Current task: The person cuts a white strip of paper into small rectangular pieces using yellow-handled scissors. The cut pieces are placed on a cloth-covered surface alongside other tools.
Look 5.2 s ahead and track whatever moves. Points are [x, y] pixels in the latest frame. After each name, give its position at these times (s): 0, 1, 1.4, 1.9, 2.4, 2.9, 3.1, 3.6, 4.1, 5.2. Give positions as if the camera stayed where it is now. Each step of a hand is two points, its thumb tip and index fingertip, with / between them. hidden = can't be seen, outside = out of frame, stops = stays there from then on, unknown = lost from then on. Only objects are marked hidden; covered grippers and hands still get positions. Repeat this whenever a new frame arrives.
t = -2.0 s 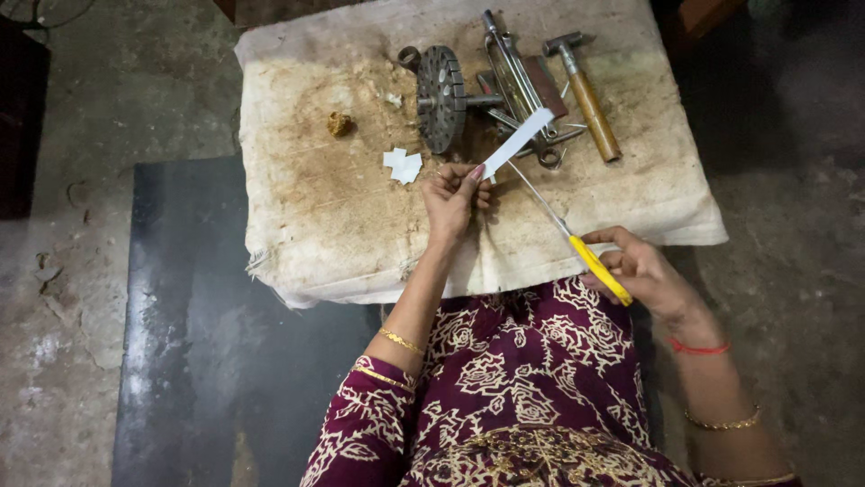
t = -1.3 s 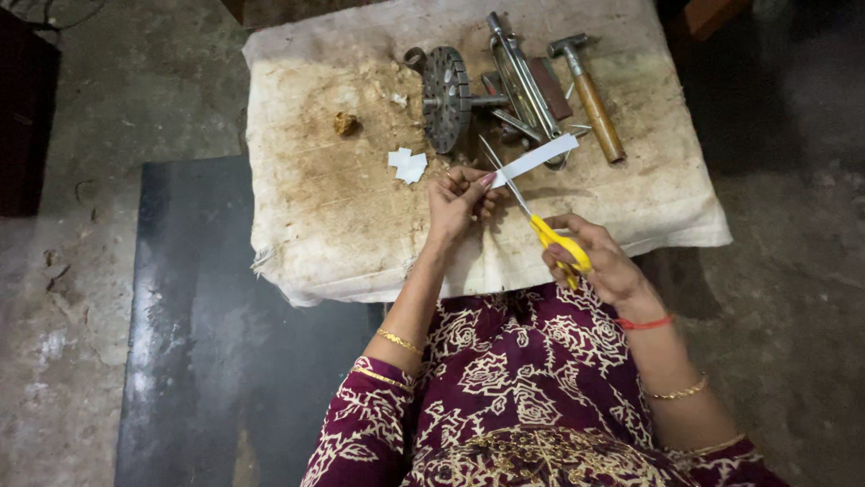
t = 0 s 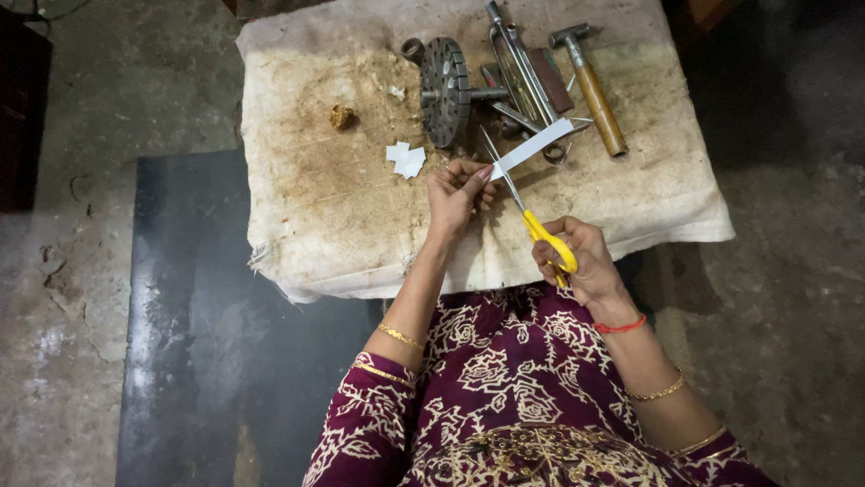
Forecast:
yellow-handled scissors: [528, 215] [526, 208] [522, 208] [522, 208] [520, 206] [521, 204] [519, 202] [523, 202] [593, 158] [588, 165]
white paper strip: [531, 146] [519, 158] [519, 156] [519, 156] [519, 157] [520, 157] [521, 160] [520, 162] [520, 162] [507, 173]
small white paper piece: hidden hidden hidden hidden hidden hidden hidden [487, 166] [407, 150] [483, 172]
left hand: [485, 170]/[489, 168] [485, 170]/[489, 170] [485, 169]/[488, 170] [486, 168]/[488, 170] [489, 170]/[490, 173] [489, 169]/[490, 172] [491, 170]/[491, 175] [478, 167]/[480, 168] [410, 157]/[406, 155] [476, 176]/[472, 178]
right hand: [549, 249]/[544, 230] [546, 232]/[543, 229] [542, 234]/[540, 228] [544, 237]/[539, 232] [536, 228]/[536, 228] [538, 231]/[538, 226] [537, 226]/[537, 225] [540, 238]/[542, 218] [573, 208]/[605, 172] [504, 180]/[507, 160]

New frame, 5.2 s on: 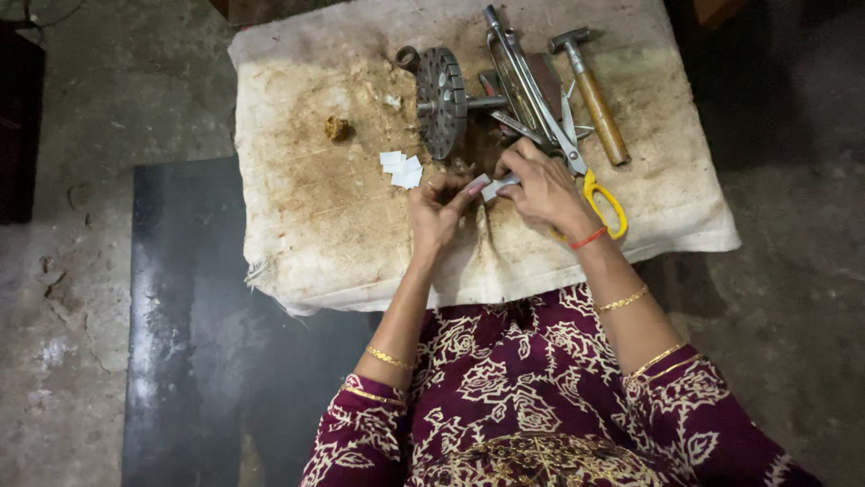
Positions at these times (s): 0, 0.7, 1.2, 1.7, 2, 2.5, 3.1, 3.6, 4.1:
white paper strip: [504, 184] [502, 178] [500, 181] [516, 165] stops
left hand: [473, 187]/[469, 189] [472, 175]/[472, 175] [482, 178]/[484, 172] [478, 171]/[477, 174] [484, 177]/[485, 168] [484, 180]/[485, 177] stops
right hand: [502, 190]/[504, 171] [511, 170]/[516, 165] [502, 169]/[506, 168] [498, 191]/[502, 195] [499, 177]/[499, 184] [501, 174]/[497, 175] stops

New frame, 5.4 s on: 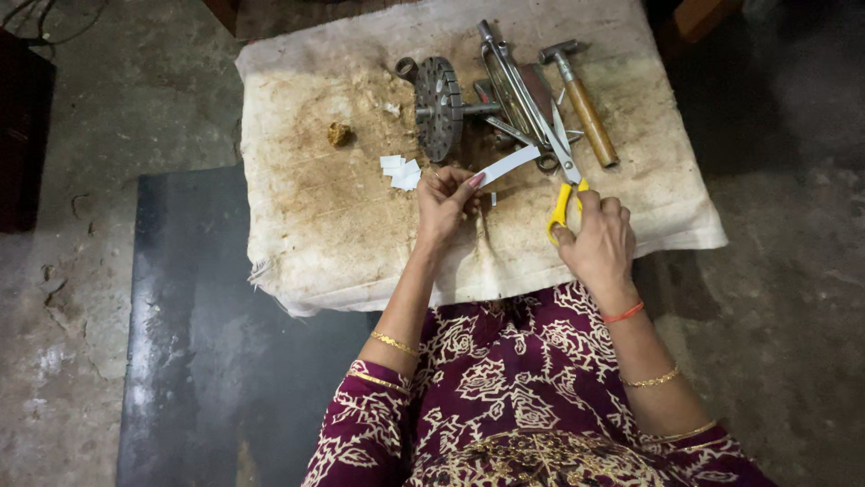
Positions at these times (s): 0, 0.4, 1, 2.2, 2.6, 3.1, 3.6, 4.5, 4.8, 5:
yellow-handled scissors: [573, 181] [579, 227] [529, 223] [527, 215] [528, 215] [530, 214] [531, 215] [528, 215] stops
white paper strip: [508, 164] [506, 159] [521, 162] [523, 161] [522, 162] [522, 162] [520, 160] [522, 165] [521, 170] [529, 170]
small white paper piece: [485, 176] [484, 172] [497, 176] [498, 176] [497, 177] [498, 177] [497, 177] [499, 178] stops
right hand: [557, 229]/[583, 195] [577, 272]/[584, 228] [548, 256]/[535, 237] [554, 242]/[540, 235] [556, 242]/[544, 233] [559, 238]/[545, 233] [556, 240]/[545, 232] [551, 239]/[544, 238] [546, 235]/[542, 236] [544, 237]/[538, 234]

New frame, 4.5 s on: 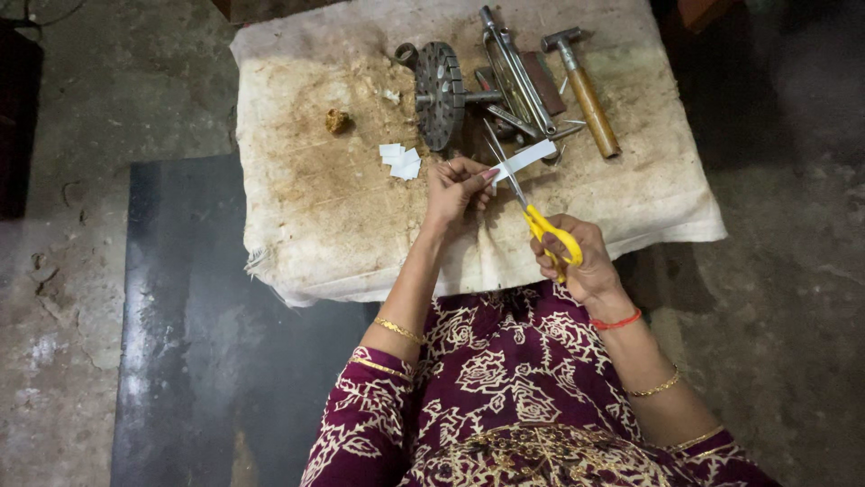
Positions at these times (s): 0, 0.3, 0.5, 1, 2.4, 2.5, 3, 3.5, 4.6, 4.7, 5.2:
yellow-handled scissors: [528, 210] [528, 206] [525, 204] [527, 199] [589, 164] stops
white paper strip: [523, 158] [522, 164] [529, 163] [529, 158] [512, 172] [513, 171] [514, 183] [519, 179] [509, 166] stops
right hand: [552, 235]/[544, 233] [546, 230]/[542, 231] [544, 232]/[538, 229] [544, 225]/[538, 222] [519, 177]/[520, 160] [522, 176]/[520, 158] [522, 183]/[526, 170] [518, 173]/[514, 163] [506, 172]/[514, 146] [505, 171]/[514, 145] [507, 171]/[505, 159]

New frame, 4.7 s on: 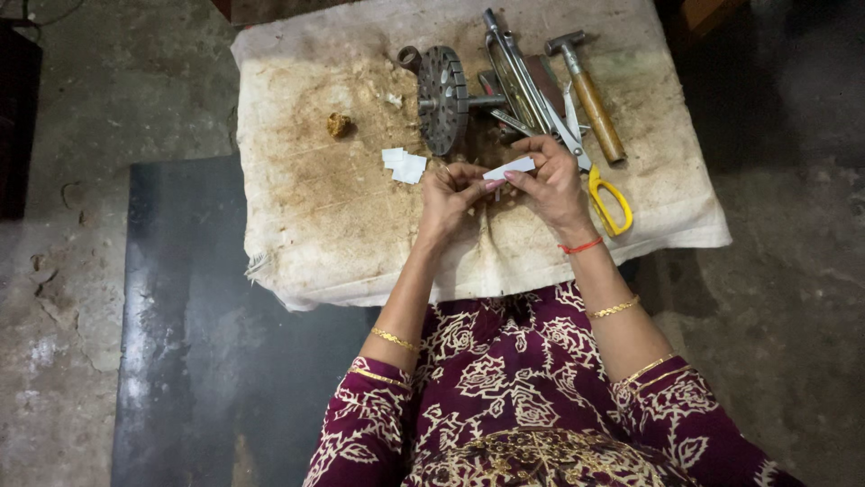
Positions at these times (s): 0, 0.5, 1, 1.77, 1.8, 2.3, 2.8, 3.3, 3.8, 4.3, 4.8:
right hand: [507, 173]/[515, 147] [509, 173]/[506, 162] [508, 175]/[507, 168] [509, 175]/[508, 168] [509, 175]/[508, 168] [510, 175]/[509, 168] [509, 175]/[509, 168] [508, 176]/[512, 163] [508, 177]/[511, 163] [507, 177]/[511, 159] [560, 221]/[590, 188]

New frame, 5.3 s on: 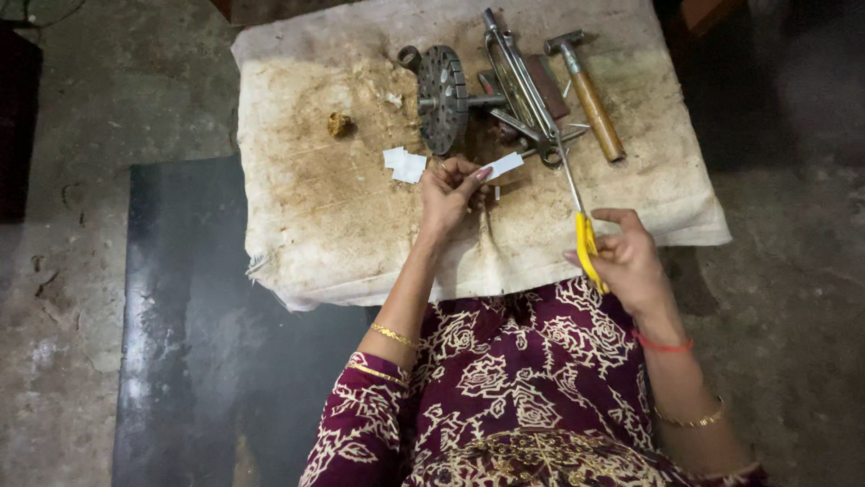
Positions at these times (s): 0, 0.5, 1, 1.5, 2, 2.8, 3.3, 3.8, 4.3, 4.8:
yellow-handled scissors: [581, 215] [536, 232] [522, 218] [526, 214] [526, 215] [525, 215] [523, 213] [522, 210] [525, 208] [591, 161]
white paper strip: [503, 165] [508, 168] [509, 168] [511, 169] [510, 170] [511, 173] [513, 174] [513, 180] [511, 171] [508, 163]
small white paper piece: [491, 170] [497, 173] [496, 175] [499, 174] [498, 175] [499, 179] [501, 179] [503, 183] [504, 185] [471, 171]
left hand: [486, 170]/[483, 176] [488, 174]/[487, 177] [489, 174]/[489, 178] [491, 174]/[490, 177] [491, 174]/[489, 178] [493, 176]/[490, 179] [496, 177]/[489, 183] [497, 180]/[489, 185] [498, 180]/[491, 186] [465, 175]/[463, 176]
right hand: [577, 257]/[588, 215] [556, 266]/[542, 244] [542, 244]/[532, 240] [547, 242]/[538, 237] [547, 240]/[536, 235] [542, 243]/[535, 237] [542, 237]/[534, 239] [546, 232]/[535, 236] [542, 233]/[538, 233] [565, 207]/[604, 172]

